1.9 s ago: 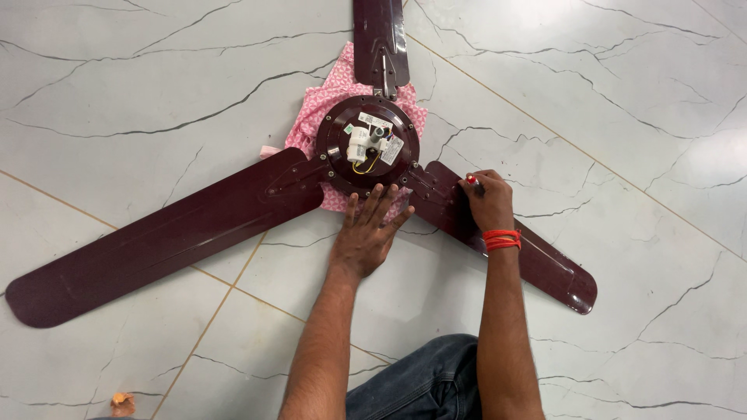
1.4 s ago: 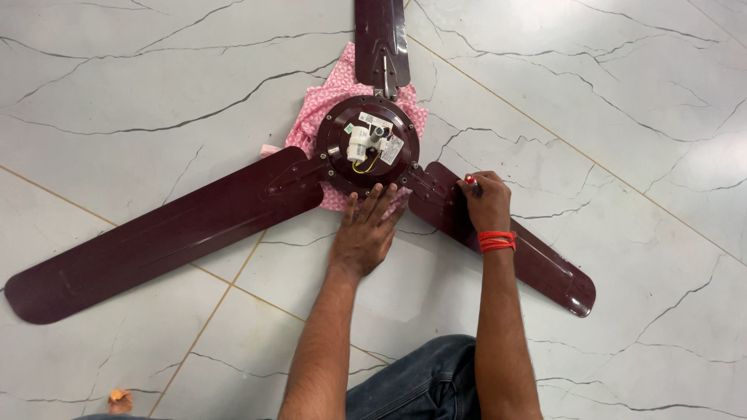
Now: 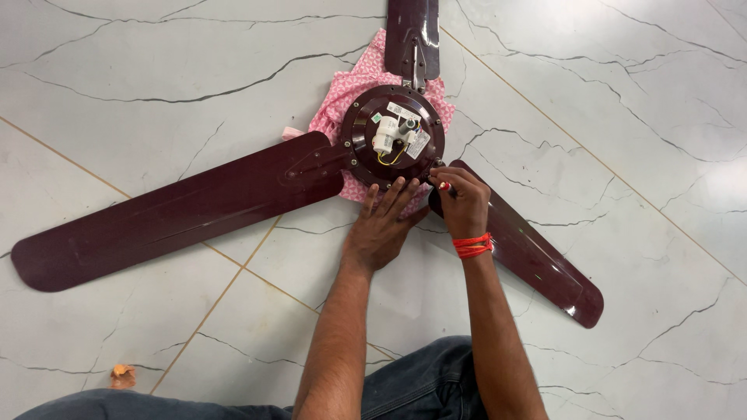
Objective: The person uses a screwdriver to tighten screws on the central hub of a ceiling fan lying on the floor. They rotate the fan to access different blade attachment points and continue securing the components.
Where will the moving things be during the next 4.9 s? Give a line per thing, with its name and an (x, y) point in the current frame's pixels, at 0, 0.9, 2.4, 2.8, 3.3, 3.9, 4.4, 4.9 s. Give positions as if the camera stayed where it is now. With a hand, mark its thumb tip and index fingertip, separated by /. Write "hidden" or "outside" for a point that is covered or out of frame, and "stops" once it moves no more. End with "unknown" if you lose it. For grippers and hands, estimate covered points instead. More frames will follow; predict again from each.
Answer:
screwdriver with red cap: (446, 188) (439, 188) (436, 183) (438, 184) (435, 184) (447, 176) (483, 168) (475, 162)
right hand: (437, 178)/(434, 172) (439, 186)/(431, 172) (426, 178)/(431, 172) (432, 180)/(431, 173) (426, 180)/(433, 175) (438, 174)/(447, 168) (472, 168)/(484, 159) (464, 161)/(476, 154)

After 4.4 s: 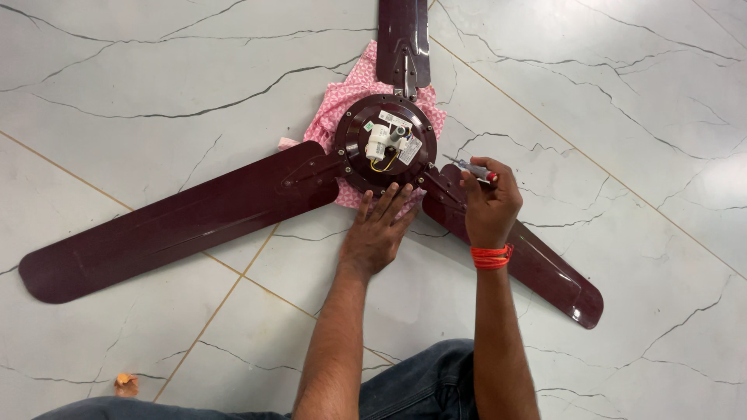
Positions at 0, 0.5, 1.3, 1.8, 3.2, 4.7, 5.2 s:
screwdriver with red cap: (474, 170) (466, 165) (464, 163) (452, 165) stops
right hand: (463, 171)/(475, 162) (455, 164)/(466, 157) (454, 163)/(478, 148) (443, 165)/(459, 145) (444, 158)/(468, 140) (446, 164)/(464, 147) (446, 163)/(469, 142)

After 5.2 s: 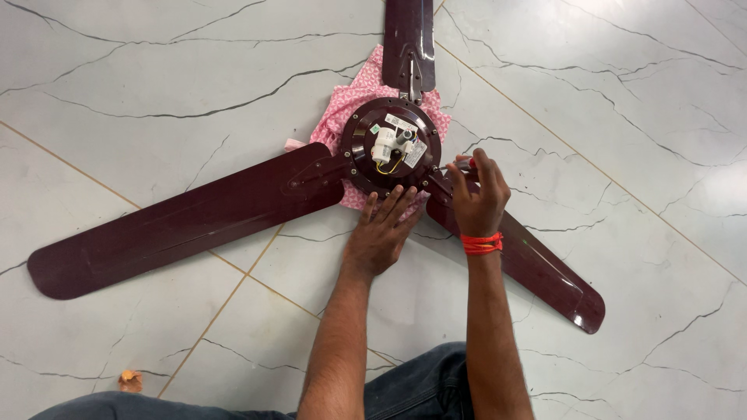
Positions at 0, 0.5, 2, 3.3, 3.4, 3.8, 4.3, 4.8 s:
right hand: (451, 165)/(474, 144) (451, 162)/(488, 141) (455, 166)/(488, 138) (441, 169)/(469, 155) (441, 167)/(470, 152) (435, 168)/(473, 147) (446, 174)/(467, 147) (439, 170)/(475, 146)

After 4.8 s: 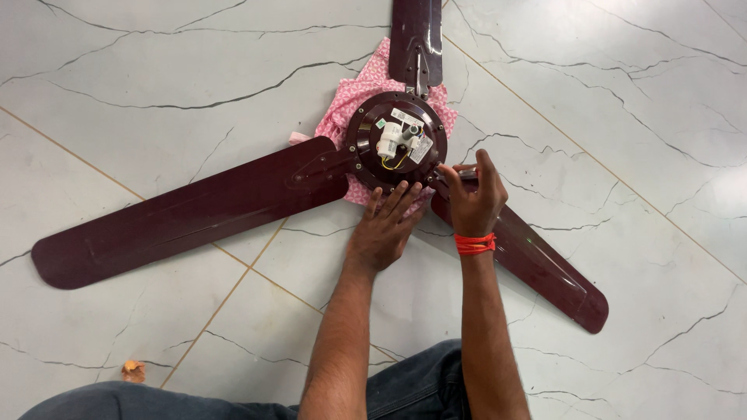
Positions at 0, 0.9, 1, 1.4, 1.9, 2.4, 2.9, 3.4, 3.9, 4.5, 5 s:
screwdriver with red cap: (463, 171) (460, 160) (458, 163) (485, 164) (488, 159) (475, 165) (444, 162) (451, 160) stops
left hand: (407, 225)/(424, 206) (405, 226)/(423, 206) (403, 226)/(424, 206) (403, 225)/(424, 208) (402, 229)/(425, 211) (407, 228)/(419, 203) (407, 227)/(416, 202) (409, 227)/(406, 187) (415, 223)/(395, 176) (416, 196)/(398, 156) (415, 194)/(397, 155)
right hand: (443, 167)/(481, 142) (444, 161)/(473, 133) (454, 164)/(473, 132) (478, 160)/(504, 144) (475, 154)/(480, 161) (473, 157)/(476, 166) (442, 161)/(449, 157) (448, 157)/(457, 155) (447, 158)/(453, 154) (466, 157)/(472, 149) (466, 157)/(471, 150)

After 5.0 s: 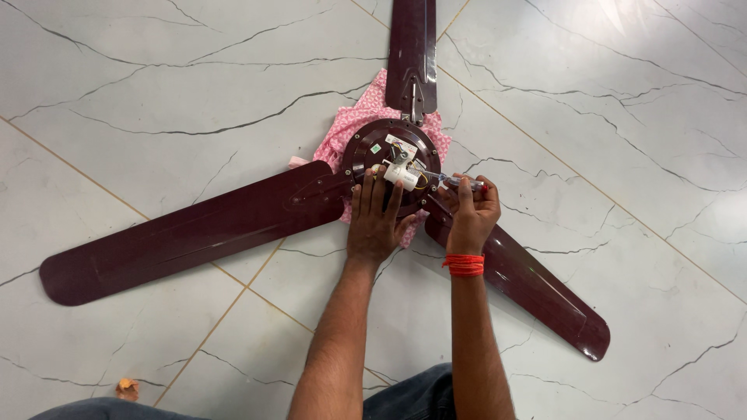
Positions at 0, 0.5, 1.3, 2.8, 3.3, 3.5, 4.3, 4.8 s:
screwdriver with red cap: (453, 181) (449, 183) (440, 191) (431, 198) stops
right hand: (467, 181)/(472, 174) (461, 182)/(469, 179) (444, 188)/(448, 192) (424, 200)/(430, 198) (421, 196)/(428, 196) (421, 194)/(425, 200) (422, 195)/(429, 191) (421, 194)/(428, 192)

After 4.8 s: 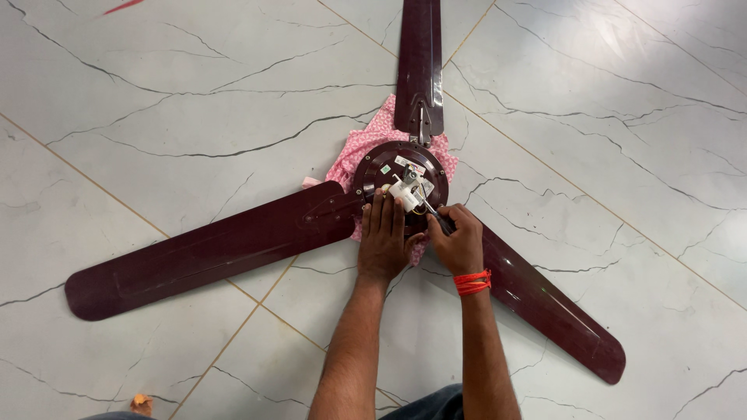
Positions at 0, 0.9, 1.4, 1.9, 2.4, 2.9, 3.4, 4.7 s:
right hand: (431, 213)/(437, 211) (442, 208)/(447, 215) (449, 208)/(451, 216) (442, 210)/(445, 216) (435, 211)/(443, 215) (439, 210)/(439, 215) (437, 210)/(440, 214) (434, 215)/(444, 215)

